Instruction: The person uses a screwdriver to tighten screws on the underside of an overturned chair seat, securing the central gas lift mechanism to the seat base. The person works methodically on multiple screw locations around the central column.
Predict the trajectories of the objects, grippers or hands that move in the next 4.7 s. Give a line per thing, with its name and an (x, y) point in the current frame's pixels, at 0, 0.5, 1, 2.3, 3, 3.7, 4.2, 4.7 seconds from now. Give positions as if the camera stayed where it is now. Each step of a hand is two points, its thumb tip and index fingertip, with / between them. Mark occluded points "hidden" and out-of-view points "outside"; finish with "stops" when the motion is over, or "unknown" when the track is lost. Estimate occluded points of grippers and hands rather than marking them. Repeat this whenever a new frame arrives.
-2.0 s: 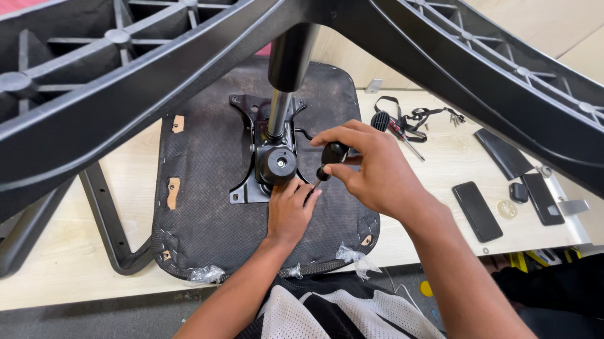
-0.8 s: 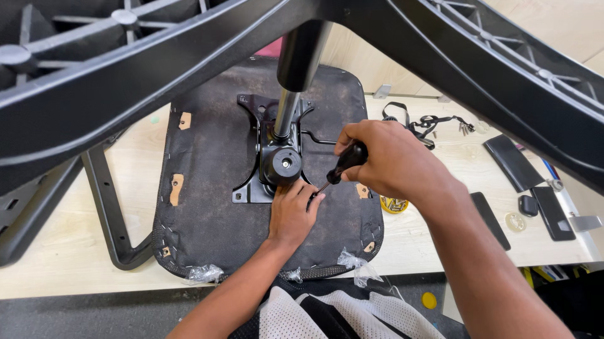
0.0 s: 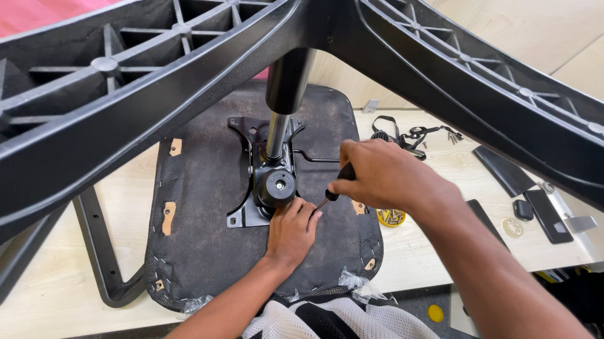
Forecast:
right hand: (328, 188)/(350, 168) (330, 186)/(343, 171) (330, 170)/(352, 163) (338, 186)/(334, 161) (334, 160)/(364, 184) (334, 178)/(367, 183) (332, 188)/(333, 171) (330, 187)/(360, 182)

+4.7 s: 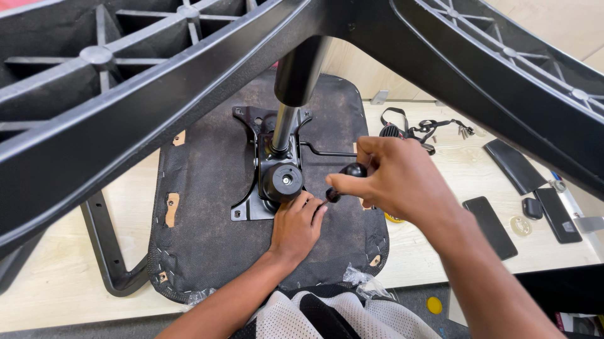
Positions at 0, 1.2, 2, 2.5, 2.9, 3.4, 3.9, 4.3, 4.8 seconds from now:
right hand: (337, 185)/(368, 180) (337, 161)/(367, 182) (325, 169)/(360, 184) (353, 193)/(328, 171) (330, 162)/(369, 186) (351, 183)/(335, 163) (335, 159)/(358, 174) (346, 189)/(336, 163) (324, 165)/(364, 182)

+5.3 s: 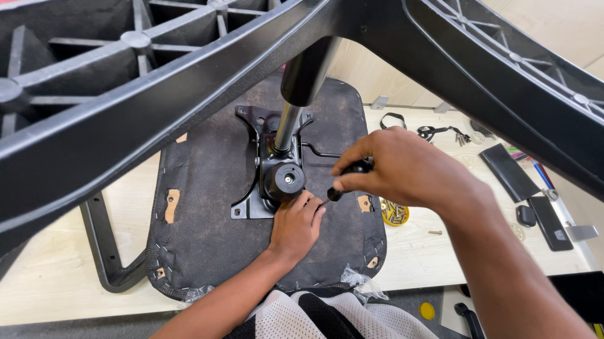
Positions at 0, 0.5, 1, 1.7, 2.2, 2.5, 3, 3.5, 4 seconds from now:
right hand: (333, 188)/(338, 169) (339, 197)/(343, 174) (336, 173)/(363, 188) (351, 191)/(349, 168) (343, 193)/(338, 160) (353, 190)/(347, 166) (334, 170)/(360, 186) (351, 192)/(346, 163) (331, 175)/(354, 178)

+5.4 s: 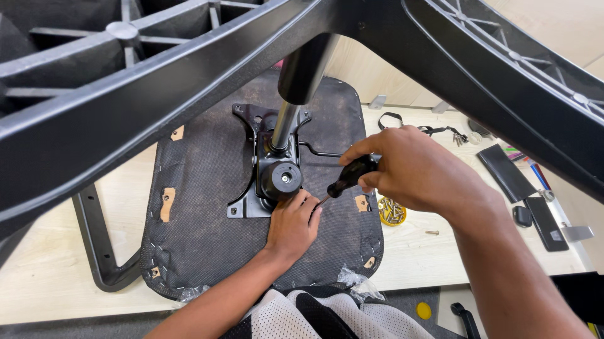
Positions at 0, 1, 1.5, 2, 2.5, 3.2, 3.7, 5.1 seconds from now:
right hand: (368, 187)/(354, 165) (364, 195)/(351, 170) (336, 165)/(363, 163) (347, 200)/(337, 177) (328, 174)/(366, 185) (355, 193)/(339, 163) (340, 191)/(365, 179) (332, 161)/(358, 171)

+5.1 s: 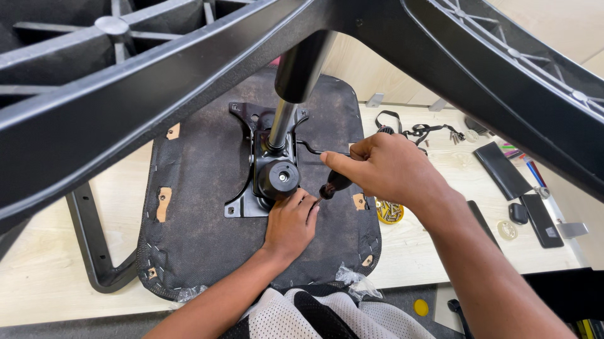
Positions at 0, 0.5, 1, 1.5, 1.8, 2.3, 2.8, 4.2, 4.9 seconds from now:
right hand: (329, 160)/(355, 169) (360, 191)/(354, 166) (323, 161)/(357, 181) (350, 181)/(346, 160) (329, 175)/(366, 181) (329, 164)/(341, 162) (339, 180)/(363, 172) (322, 176)/(359, 183) (336, 191)/(343, 162)

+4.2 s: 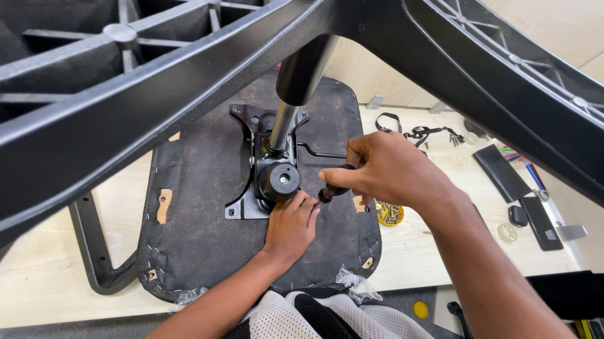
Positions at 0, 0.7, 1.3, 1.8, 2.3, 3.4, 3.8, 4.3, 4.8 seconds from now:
black-handled screwdriver: (329, 192) (333, 190) (343, 183) (413, 164) (414, 221) (398, 212) (408, 224) (394, 215) (404, 205)
left hand: (319, 210)/(316, 205) (318, 211)/(315, 206) (300, 224)/(297, 218) (222, 219)/(215, 202) (227, 227)/(226, 207) stops
right hand: (324, 178)/(360, 185) (337, 193)/(344, 164) (349, 189)/(354, 169) (417, 138)/(426, 143) (398, 201)/(398, 198) (381, 215)/(385, 213) (394, 215)/(392, 209) (381, 215)/(388, 213) (383, 189)/(385, 188)

